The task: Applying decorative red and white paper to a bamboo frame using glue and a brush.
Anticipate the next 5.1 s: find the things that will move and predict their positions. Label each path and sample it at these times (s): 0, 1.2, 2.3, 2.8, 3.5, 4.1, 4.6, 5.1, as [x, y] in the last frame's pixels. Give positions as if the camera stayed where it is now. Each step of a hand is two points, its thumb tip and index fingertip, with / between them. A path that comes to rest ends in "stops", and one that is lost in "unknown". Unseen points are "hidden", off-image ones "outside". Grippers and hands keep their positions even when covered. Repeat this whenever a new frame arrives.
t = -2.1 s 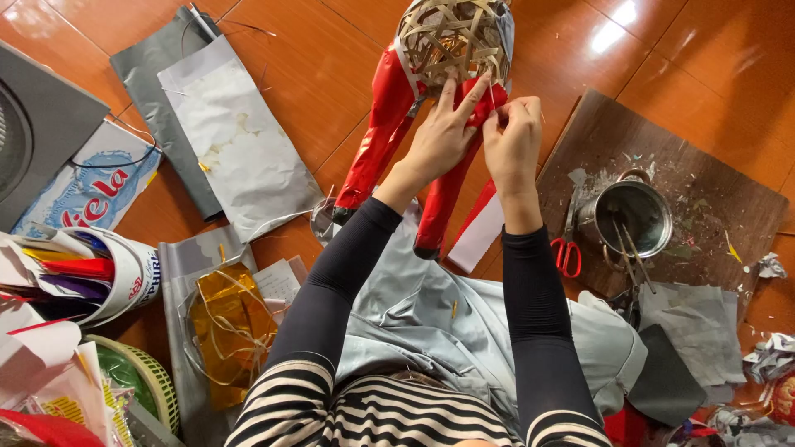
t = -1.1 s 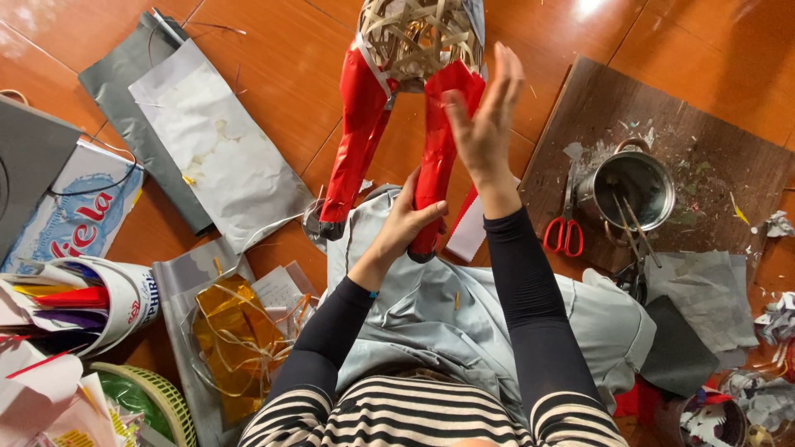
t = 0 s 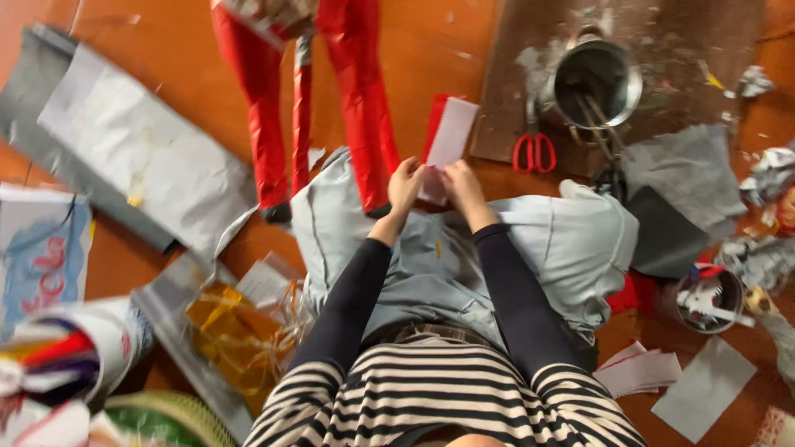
red and white paper strip: [447, 143] [449, 146] [443, 149] [453, 147] [453, 154] [449, 159] [461, 162] [448, 150]
wooden glue brush: [596, 128] [587, 120] [446, 117] [472, 195] [455, 220] [474, 131] [521, 111] [549, 87]
left hand: [427, 165]/[420, 155] [434, 172]/[443, 172] [437, 181]/[446, 182] [437, 170]/[450, 174] [435, 171]/[447, 169] [433, 182]/[444, 179] [435, 187]/[442, 183] [432, 135]/[442, 129]
right hand: [439, 178]/[442, 176] [575, 156]/[578, 148] [471, 150]/[464, 139] [502, 242]/[491, 223] [481, 266]/[474, 246] [479, 168]/[480, 150] [525, 155]/[528, 138] [568, 97]/[555, 89]

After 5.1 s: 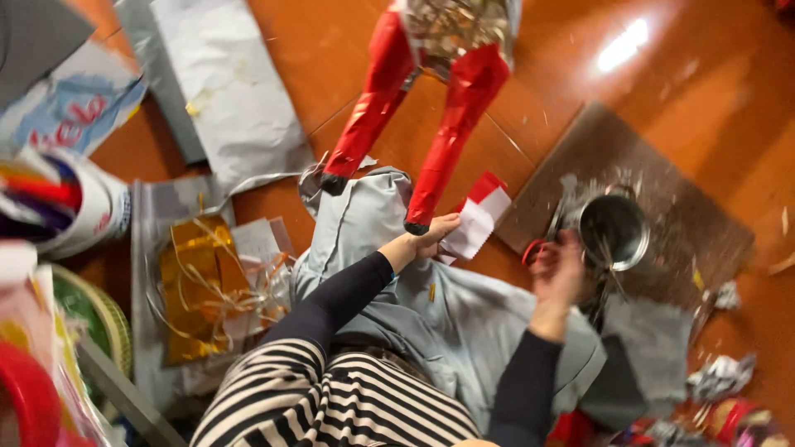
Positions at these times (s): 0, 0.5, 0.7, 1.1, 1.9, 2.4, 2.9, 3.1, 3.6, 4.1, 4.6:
bamboo horse frame with red paper legs: [437, 75] [437, 75] [437, 75] [437, 75] [437, 75] [437, 75] [437, 75] [437, 75] [417, 105] [419, 104] [415, 110]
red and white paper strip: [470, 230] [437, 246] [437, 249] [446, 253] [411, 226] [414, 96] [413, 86] [416, 87] [420, 91] [422, 91] [418, 99]
wooden glue brush: [562, 223] [584, 262] stops
left hand: [459, 219]/[468, 220] [442, 220]/[459, 226] [442, 223]/[458, 228] [452, 225]/[470, 233] [391, 211]/[393, 202] [345, 68]/[350, 84] [353, 65]/[353, 77] [355, 66]/[354, 78] [360, 71]/[373, 77] [359, 63]/[397, 95] [359, 72]/[388, 88]
right hand: [572, 241]/[564, 231] [455, 261]/[449, 252] [462, 256]/[463, 252] [469, 261]/[471, 257] [469, 256]/[467, 250] [505, 118]/[488, 142] [493, 113]/[473, 122] [492, 112]/[474, 119] [493, 111]/[473, 119] [492, 116]/[475, 124] [477, 119]/[434, 119]

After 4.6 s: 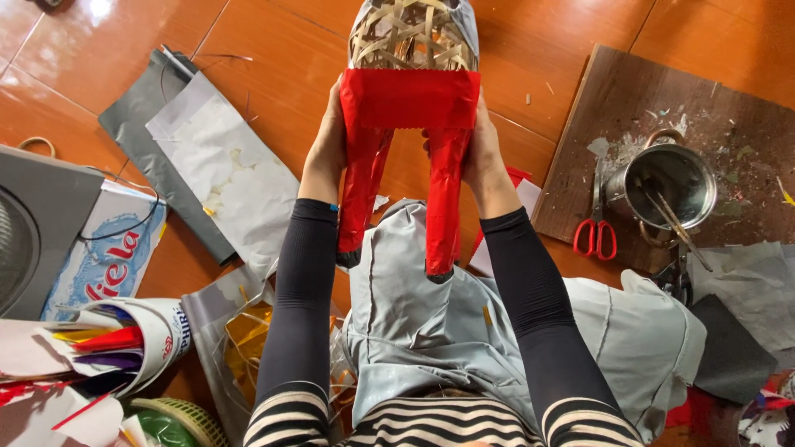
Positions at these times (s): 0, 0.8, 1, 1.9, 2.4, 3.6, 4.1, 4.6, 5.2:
bamboo horse frame with red paper legs: [410, 99] [404, 93] [402, 89] [385, 62] stops
red and white paper strip: [411, 99] [406, 95] [382, 84] stops
left hand: [336, 74]/[372, 78] [333, 75]/[365, 76] [321, 82]/[359, 83] [464, 223]/[467, 218] [457, 221]/[463, 217] [465, 225]/[469, 218] [465, 225]/[471, 218] [469, 226]/[477, 227] [465, 229]/[472, 221]
right hand: [484, 85]/[434, 98] [479, 104]/[460, 83] [484, 112]/[472, 91] [475, 239]/[471, 219] [476, 220]/[478, 214] [490, 238]/[492, 231] [480, 240]/[488, 233] [487, 232]/[492, 222] [489, 226]/[491, 220]

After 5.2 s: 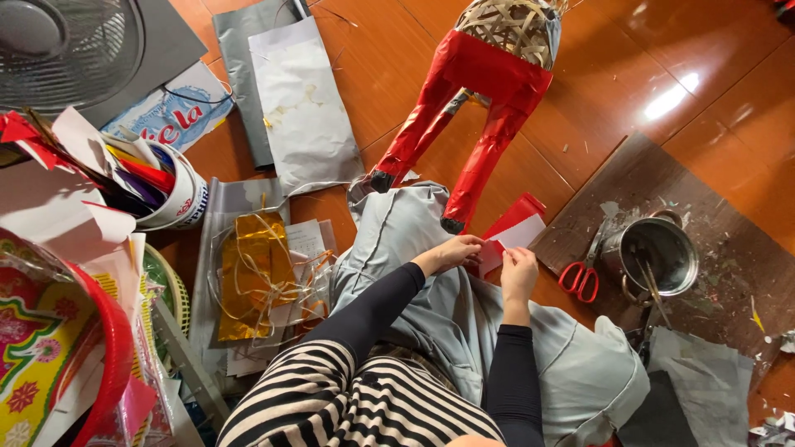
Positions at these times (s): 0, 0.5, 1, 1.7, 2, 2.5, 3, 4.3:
red and white paper strip: [512, 240] [510, 239] [515, 235] [505, 231] [495, 241] [512, 249] [534, 245] [505, 239]
left hand: [482, 246]/[490, 245] [481, 239]/[487, 242] [484, 234]/[489, 248] [484, 251]/[485, 237] [481, 259]/[497, 246] [487, 260]/[488, 266] [488, 262]/[496, 262] [485, 249]/[494, 246]
right hand: [506, 250]/[509, 246] [511, 245]/[517, 254] [503, 248]/[503, 242] [484, 260]/[488, 249] [505, 255]/[504, 262] [539, 250]/[568, 242] [594, 244]/[611, 235] [647, 291]/[650, 291]

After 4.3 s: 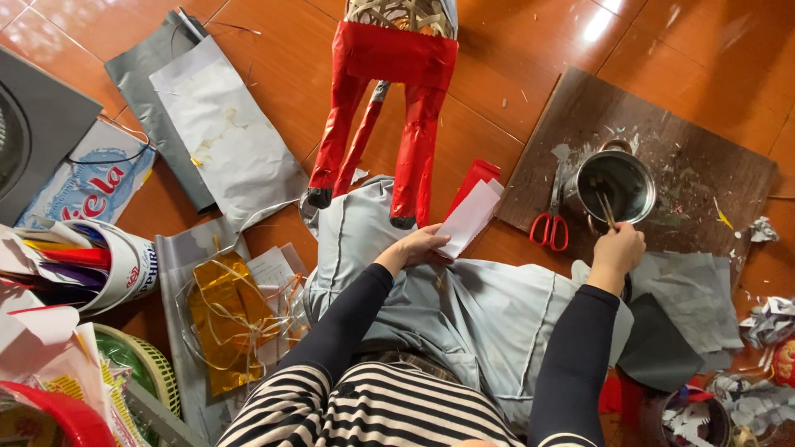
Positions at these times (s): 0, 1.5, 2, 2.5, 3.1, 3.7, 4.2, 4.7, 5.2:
red and white paper strip: [467, 220] [468, 219] [471, 218] [470, 221] [468, 221] [470, 220] [470, 225] [469, 224] [495, 193]
wooden glue brush: [606, 209] [588, 207] [595, 204] [581, 203] [582, 205] [608, 192] [627, 193] [632, 194] [627, 190]
left hand: [450, 237]/[459, 229] [452, 236]/[459, 228] [453, 234]/[460, 229] [452, 238]/[460, 232] [452, 236]/[459, 234] [452, 236]/[460, 234] [450, 242]/[457, 238] [448, 240]/[455, 236] [488, 207]/[497, 189]
right hand: [613, 228]/[617, 226] [580, 230]/[588, 230] [597, 235]/[598, 231] [572, 229]/[563, 232] [582, 234]/[569, 232] [605, 221]/[592, 219] [598, 225]/[601, 229] [604, 221]/[602, 225] [605, 222]/[603, 225]

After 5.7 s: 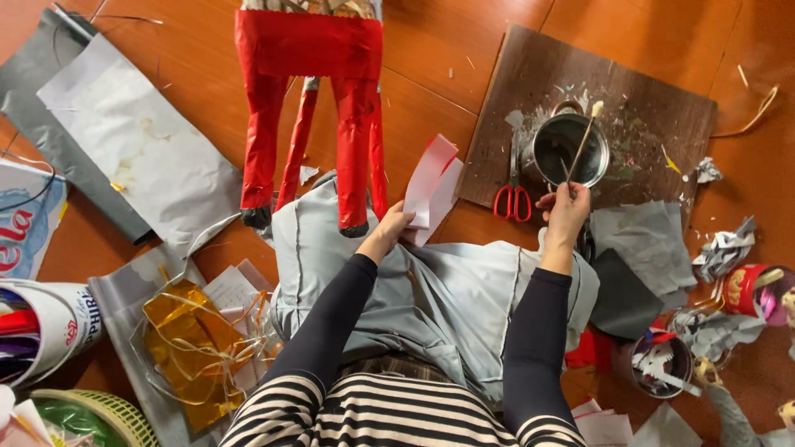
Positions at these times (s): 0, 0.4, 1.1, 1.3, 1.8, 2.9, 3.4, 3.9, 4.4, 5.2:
red and white paper strip: [426, 181] [424, 187] [427, 190] [426, 192] [434, 194] [440, 200] [438, 192] [436, 192] [429, 187] [428, 188]
wooden glue brush: [583, 145] [540, 149] [443, 174] [431, 167] [449, 235] [446, 173] [465, 171] [558, 146] [573, 153] [562, 185]
left hand: [415, 212]/[419, 203] [417, 216]/[421, 208] [421, 228]/[426, 214] [423, 232]/[427, 218] [429, 231]/[433, 222] [432, 227]/[440, 221] [434, 223]/[441, 217] [434, 219]/[438, 213] [427, 211]/[432, 202] [426, 212]/[429, 203]
right hand: [564, 181]/[562, 182] [542, 185]/[537, 186] [467, 197]/[462, 189] [456, 191]/[447, 182] [471, 259]/[467, 252] [463, 204]/[456, 190] [477, 203]/[472, 187] [563, 176]/[565, 164] [569, 189]/[569, 174] [438, 244]/[429, 232]

